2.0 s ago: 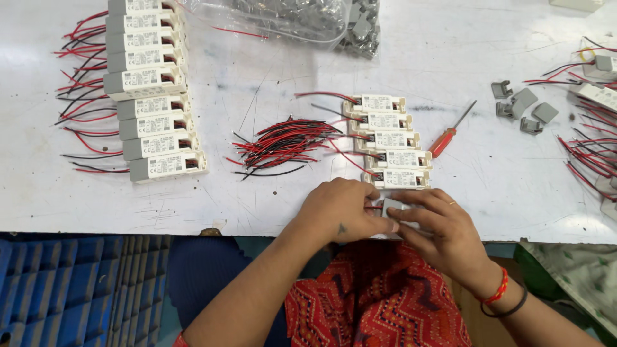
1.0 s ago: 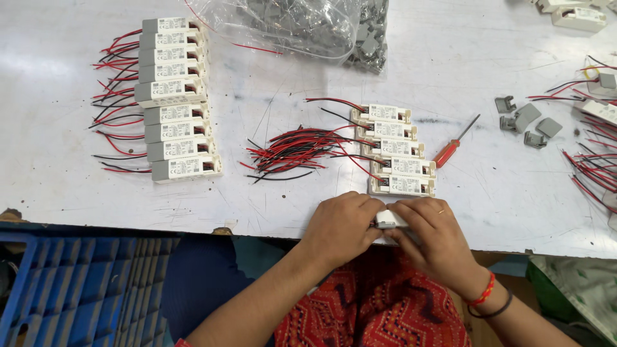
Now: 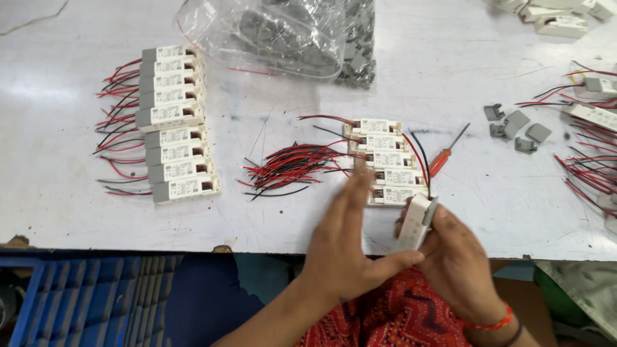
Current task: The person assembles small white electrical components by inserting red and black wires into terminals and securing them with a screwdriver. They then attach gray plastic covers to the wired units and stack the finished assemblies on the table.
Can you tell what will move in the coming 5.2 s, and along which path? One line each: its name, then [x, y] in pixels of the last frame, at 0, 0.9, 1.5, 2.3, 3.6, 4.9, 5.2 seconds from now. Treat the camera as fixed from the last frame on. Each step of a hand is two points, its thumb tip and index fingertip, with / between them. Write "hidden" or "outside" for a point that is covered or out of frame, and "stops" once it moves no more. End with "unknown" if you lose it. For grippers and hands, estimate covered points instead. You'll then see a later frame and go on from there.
white LED driver with wires: [416, 224] [404, 211] [166, 121] [178, 129] stops
white LED driver with wires: [395, 197] [395, 197] [395, 197] [395, 197] [395, 197] [395, 197] [407, 208]
gray plastic cover: [430, 210] [242, 151] [136, 118] [153, 130] stops
gray plastic cover: [525, 146] [525, 146] [525, 146] [531, 161] [464, 182] [475, 186] [475, 186]
red-handled screwdriver: [447, 151] [447, 151] [447, 151] [447, 151] [447, 151] [513, 193] [470, 188]
left hand: [416, 246]/[382, 181] [394, 233]/[384, 221] [161, 116]/[128, 127] [361, 201]/[367, 193] [293, 185]/[294, 184] unknown
right hand: [441, 213]/[406, 207] [490, 164]/[432, 180] [483, 177]/[454, 187] [507, 155]/[520, 155] [464, 173]/[462, 158] [497, 203]/[517, 179] [459, 205]/[513, 163]

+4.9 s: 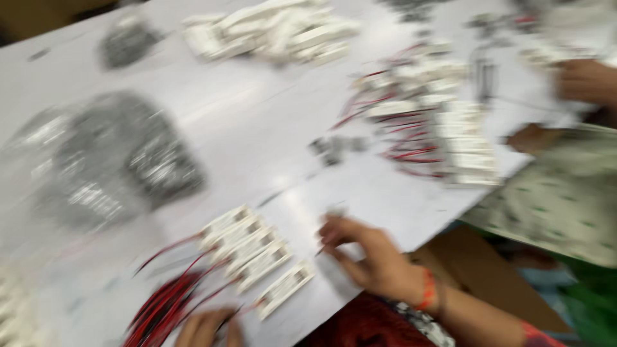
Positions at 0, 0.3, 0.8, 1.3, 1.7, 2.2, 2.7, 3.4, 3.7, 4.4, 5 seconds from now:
white LED driver with wires: [284, 290] [279, 290] [273, 293] [273, 296] [276, 301] [271, 286] [282, 287] [270, 291] [269, 291] [269, 302] [271, 302]
gray plastic cover: [335, 214] [335, 214] [335, 214] [335, 214] [335, 214] [335, 214] [331, 212] [269, 294] [270, 290] [271, 297] [280, 306]
red-handled screwdriver: [328, 241] [289, 267] [261, 289] [248, 298] [246, 302] [266, 207] [266, 224] stops
right hand: [327, 252]/[323, 229] [296, 280]/[300, 231] [271, 294]/[262, 255] [256, 304]/[239, 273] [253, 307]/[233, 279] [282, 207]/[257, 187] [316, 237]/[307, 218] [252, 323]/[237, 316] [252, 328]/[233, 312] [261, 339]/[236, 324] [267, 335]/[244, 312]

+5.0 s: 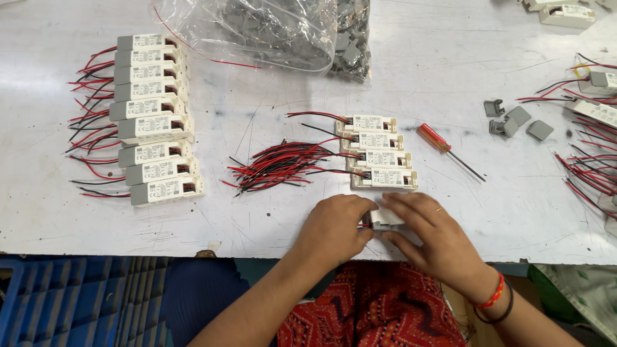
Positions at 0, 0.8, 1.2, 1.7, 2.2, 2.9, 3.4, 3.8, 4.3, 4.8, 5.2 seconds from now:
white LED driver with wires: [393, 216] [413, 208] [415, 231] [417, 226] [419, 227] [113, 145] [144, 141] [137, 143] stops
white LED driver with wires: [384, 178] [384, 178] [384, 178] [384, 178] [384, 178] [384, 178] [384, 178] [384, 178] [386, 180] [384, 194] [385, 196]
gray plastic cover: [380, 225] [424, 198] [434, 229] hidden hidden [63, 147] [108, 143] stops
gray plastic cover: [510, 126] [510, 126] [510, 126] [510, 126] [510, 126] [510, 126] [510, 126] [510, 126] [506, 127] [367, 193] [367, 197]
left hand: [372, 233]/[373, 209] [410, 231]/[359, 164] [394, 251]/[388, 213] [400, 249]/[390, 217] [415, 247]/[389, 232] [110, 138]/[69, 144] [140, 141]/[86, 144] [179, 144]/[158, 131] [339, 190]/[345, 181] [341, 200]/[347, 200] [348, 204]/[350, 197]
right hand: [388, 237]/[386, 206] [429, 202]/[408, 194] [493, 159]/[438, 202] [485, 149]/[437, 193] [505, 149]/[453, 197] [459, 180]/[432, 198] [456, 181]/[430, 199] [501, 167]/[490, 173] [496, 139]/[514, 127] [378, 211]/[369, 183] [379, 212]/[373, 186]

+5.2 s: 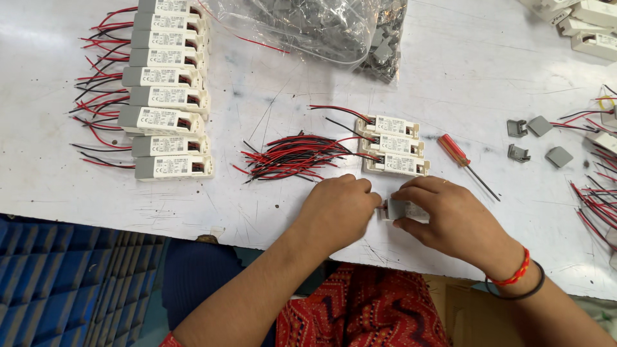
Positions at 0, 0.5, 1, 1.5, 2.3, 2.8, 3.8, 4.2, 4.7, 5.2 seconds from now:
white LED driver with wires: [407, 209] [415, 223] [403, 224] [427, 212] [424, 230] [424, 234] [159, 132] [168, 136] stops
gray plastic cover: [396, 209] [407, 223] [393, 231] [443, 201] hidden hidden [122, 128] [127, 130] [132, 133] [137, 135]
left hand: [371, 213]/[373, 206] [399, 233]/[391, 215] [385, 239]/[389, 215] [431, 233]/[394, 164] [404, 241]/[397, 234] [417, 252]/[412, 232] [145, 140]/[78, 134] [217, 146]/[122, 103] [213, 146]/[117, 98] [206, 182]/[96, 151]
right hand: [401, 225]/[399, 198] [398, 237]/[403, 208] [399, 239]/[400, 211] [453, 208]/[432, 196] [503, 176]/[453, 216] [498, 163]/[456, 210] [456, 195]/[432, 216] [451, 198]/[428, 216] [452, 197]/[427, 217] [263, 136]/[252, 133]

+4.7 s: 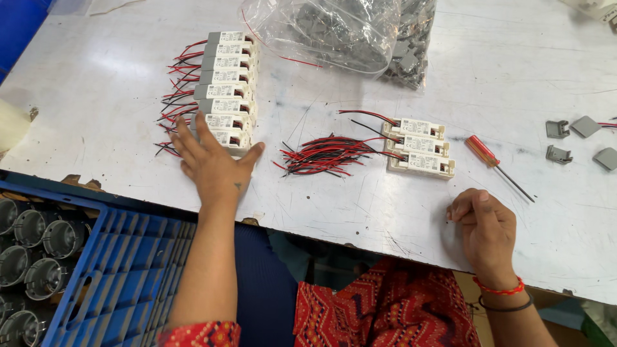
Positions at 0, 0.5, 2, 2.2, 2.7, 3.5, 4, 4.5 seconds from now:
white LED driver with wires: [420, 163] [420, 163] [420, 163] [420, 163] [420, 163] [450, 164] [449, 191] [445, 208]
left hand: [261, 152]/[193, 115] [255, 182]/[177, 155] [260, 175]/[182, 148] [261, 175]/[183, 147] [260, 177]/[181, 149] [409, 165]/[414, 153] [411, 203]/[410, 198] [402, 208]/[401, 208]
right hand: [485, 194]/[461, 215] [300, 140]/[292, 137] [287, 99]/[278, 91] [280, 102]/[270, 92] [279, 108]/[267, 98] [565, 158]/[586, 159] [557, 166]/[568, 161] [551, 151]/[569, 140]

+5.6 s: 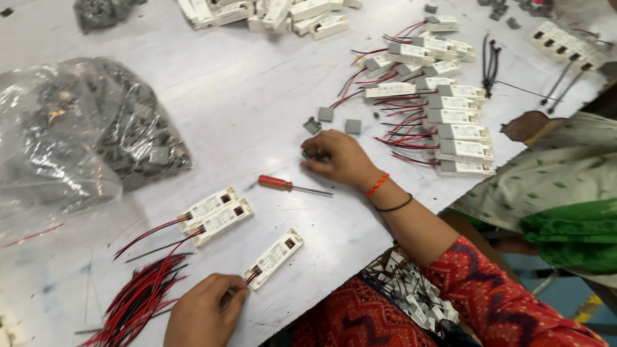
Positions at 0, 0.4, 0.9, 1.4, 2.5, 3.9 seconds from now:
white LED driver with wires: [273, 258] [271, 259] [278, 256] [275, 258] [266, 276] [254, 276]
gray plastic cover: [310, 153] [314, 150] [323, 148] [321, 164] [259, 280] [262, 269]
right hand: [305, 164]/[306, 148] [309, 165]/[305, 146] [319, 155]/[318, 143] [320, 171]/[308, 154] [271, 294]/[260, 283] [241, 279]/[248, 261]

